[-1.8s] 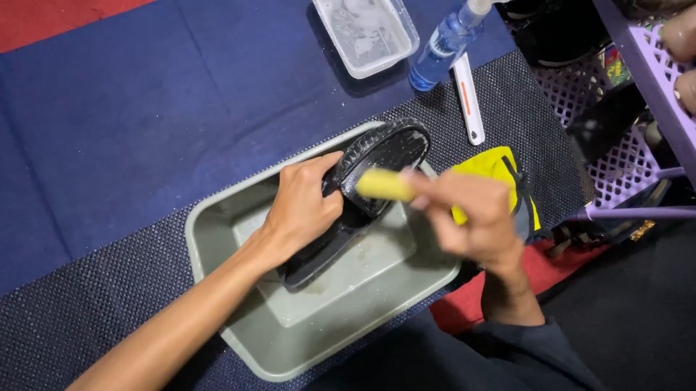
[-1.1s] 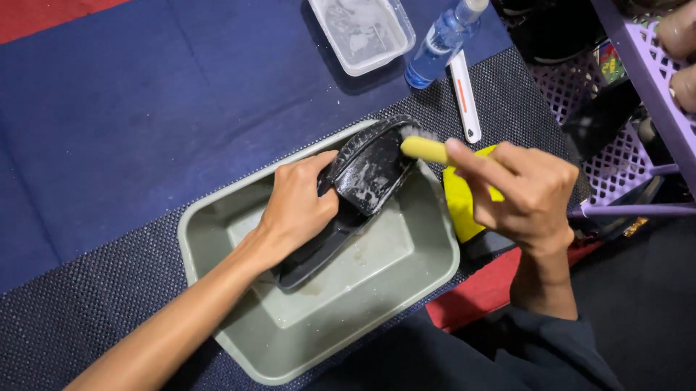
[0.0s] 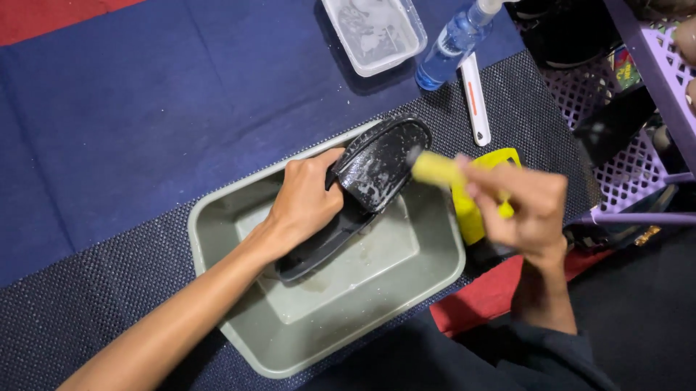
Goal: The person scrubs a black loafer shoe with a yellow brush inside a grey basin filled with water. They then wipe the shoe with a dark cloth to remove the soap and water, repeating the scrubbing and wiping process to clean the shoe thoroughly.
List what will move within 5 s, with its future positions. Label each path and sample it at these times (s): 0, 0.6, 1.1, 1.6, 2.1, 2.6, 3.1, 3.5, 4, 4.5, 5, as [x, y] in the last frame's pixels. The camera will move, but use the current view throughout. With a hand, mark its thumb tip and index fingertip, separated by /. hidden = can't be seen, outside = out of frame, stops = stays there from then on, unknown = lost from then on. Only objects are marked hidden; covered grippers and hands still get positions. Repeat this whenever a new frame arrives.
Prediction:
yellow scrub brush: [472, 179] [424, 195] [419, 183] [422, 166] [446, 169] [423, 180] [436, 198] [471, 176] [459, 168] [427, 162] [438, 154]
left hand: [337, 181]/[351, 157] [335, 180]/[349, 158] [337, 182]/[348, 156] [333, 182]/[346, 185] [329, 183]/[335, 189] [337, 179]/[352, 179] [329, 181]/[341, 186] [330, 177]/[348, 176] [333, 181]/[344, 172] [330, 183]/[334, 178] [331, 183]/[339, 180]
right hand: [467, 186]/[458, 173] [420, 199]/[404, 186] [412, 188]/[404, 175] [416, 170]/[410, 144] [459, 170]/[445, 147] [426, 185]/[415, 165] [434, 205]/[423, 187] [466, 179]/[462, 161] [457, 174]/[444, 151] [422, 166]/[407, 145] [438, 165]/[422, 138]

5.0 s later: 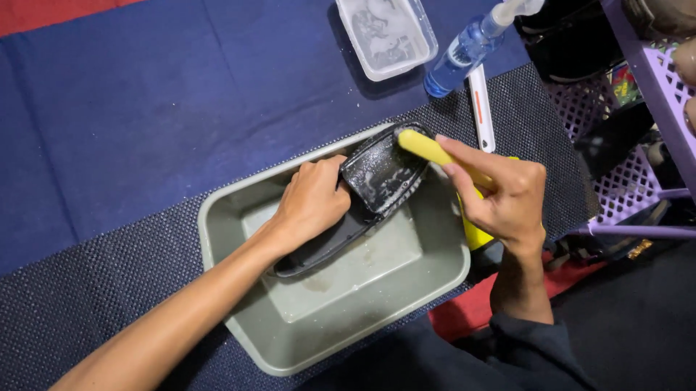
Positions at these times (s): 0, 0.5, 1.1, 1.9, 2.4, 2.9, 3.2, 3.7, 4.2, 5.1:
yellow scrub brush: [452, 159] [468, 206] [478, 185] [468, 200] [461, 201] [465, 193] [467, 183] [460, 176] [463, 169] [471, 147]
left hand: [343, 183]/[350, 180] [339, 189]/[342, 201] [360, 183]/[355, 201] [367, 175]/[363, 193] [369, 177]/[365, 192] stops
right hand: [451, 169]/[438, 142] [466, 215]/[456, 204] [474, 212]/[454, 197] [474, 203]/[458, 189] [468, 209]/[452, 192] [473, 192]/[455, 183] [479, 195]/[457, 179] [468, 181]/[450, 176] [459, 168]/[454, 161] [472, 147]/[458, 138]

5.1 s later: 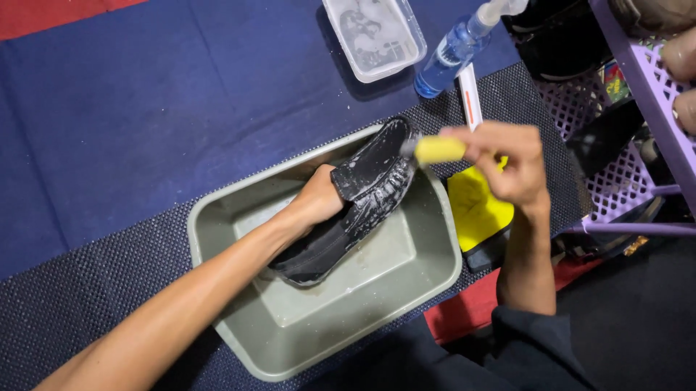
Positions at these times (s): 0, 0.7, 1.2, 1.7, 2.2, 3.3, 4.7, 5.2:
black loafer shoe: [349, 204] [351, 204] [352, 203] [352, 205] [378, 199] [405, 218] stops
yellow scrub brush: [459, 148] [473, 159] [468, 166] [484, 130] [481, 171] [504, 193] [510, 225] [520, 189]
left hand: [360, 182]/[360, 195] [360, 181]/[361, 194] [360, 181]/[363, 193] [357, 185]/[360, 197] [344, 203]/[358, 168] [383, 239]/[395, 202] [386, 233]/[392, 207] [391, 234]/[395, 210]
right hand: [460, 147]/[445, 139] [473, 164]/[453, 152] [472, 167]/[456, 150] [495, 129]/[480, 120] [498, 181]/[477, 168] [504, 193]/[502, 169] [520, 225]/[489, 206] [523, 191]/[501, 170]

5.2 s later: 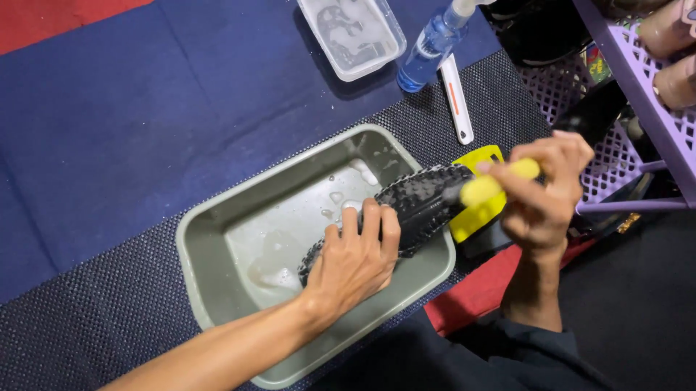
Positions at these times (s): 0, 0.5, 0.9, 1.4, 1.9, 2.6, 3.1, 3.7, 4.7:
yellow scrub brush: [502, 179] [504, 162] [486, 156] [484, 159] [480, 158] [488, 187] [485, 191] [467, 204] [458, 194]
left hand: [379, 233]/[381, 209] [375, 236]/[384, 201] [374, 235]/[382, 199] [371, 237]/[376, 197] [365, 236]/[370, 188] [362, 236]/[368, 185] [359, 231]/[366, 191] stops
right hand: [506, 181]/[483, 161] [502, 163]/[485, 151] [480, 153]/[472, 142] [475, 156]/[464, 143] [468, 166]/[459, 149] [477, 181]/[469, 171] [462, 177]/[466, 177] [418, 206]/[432, 191] [425, 198]/[414, 193]

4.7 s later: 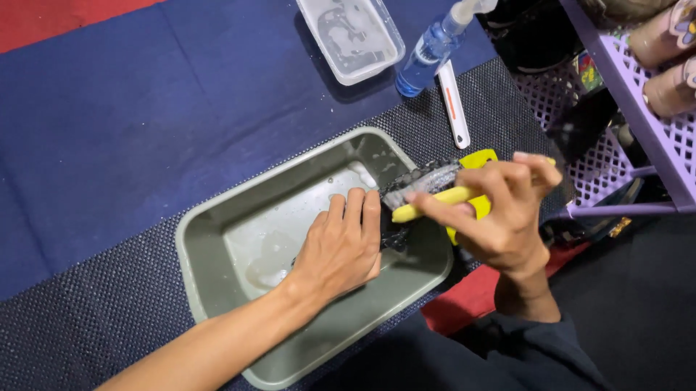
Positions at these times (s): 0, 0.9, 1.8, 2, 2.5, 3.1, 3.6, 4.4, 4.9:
black loafer shoe: [383, 215] [381, 213] [357, 205] [351, 199] [348, 191] [350, 191] [348, 195] stops
yellow scrub brush: [457, 195] [501, 187] [387, 59] [378, 63] [438, 87] [451, 159] [451, 179] [456, 179] [427, 203]
left hand: [361, 233]/[368, 194] [361, 242]/[364, 191] [339, 199]/[346, 185] [325, 195]/[335, 191] [336, 187]/[343, 179] [340, 186]/[347, 185] [342, 199]/[343, 205] [339, 199]/[343, 200] [336, 204]/[341, 209]
right hand: [424, 200]/[413, 195] [510, 176]/[470, 166] [394, 75]/[373, 34] [385, 85]/[361, 46] [437, 96]/[426, 65] [453, 182]/[446, 165] [463, 184]/[436, 178] [473, 223]/[442, 177] [443, 218]/[409, 209]

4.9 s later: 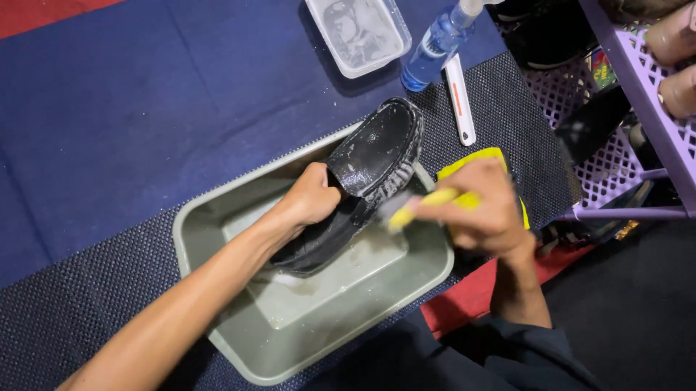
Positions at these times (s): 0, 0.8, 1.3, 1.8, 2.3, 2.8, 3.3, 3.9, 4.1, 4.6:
black loafer shoe: [350, 192] [348, 188] [349, 189] [348, 191] [354, 191] [365, 193] [374, 205] [372, 211] [372, 209] [375, 204]
yellow scrub brush: [433, 201] [450, 174] [455, 155] [453, 134] [454, 124] [478, 130] [482, 139] [490, 169] [489, 178] [449, 204]
left hand: [339, 199]/[344, 204] [339, 198]/[342, 203] [334, 198]/[334, 204] [334, 197]/[332, 202] [344, 190]/[347, 190] [327, 204]/[344, 157] [350, 207]/[356, 182] [375, 236]/[363, 198] [390, 247]/[352, 218] [394, 246]/[355, 208]
right hand: [449, 218]/[413, 207] [480, 208]/[434, 186] [456, 152]/[442, 158] [451, 135]/[448, 125] [446, 127]/[452, 100] [475, 134]/[475, 102] [482, 136]/[466, 121] [471, 162]/[456, 150] [473, 172]/[454, 159] [395, 212]/[430, 180]

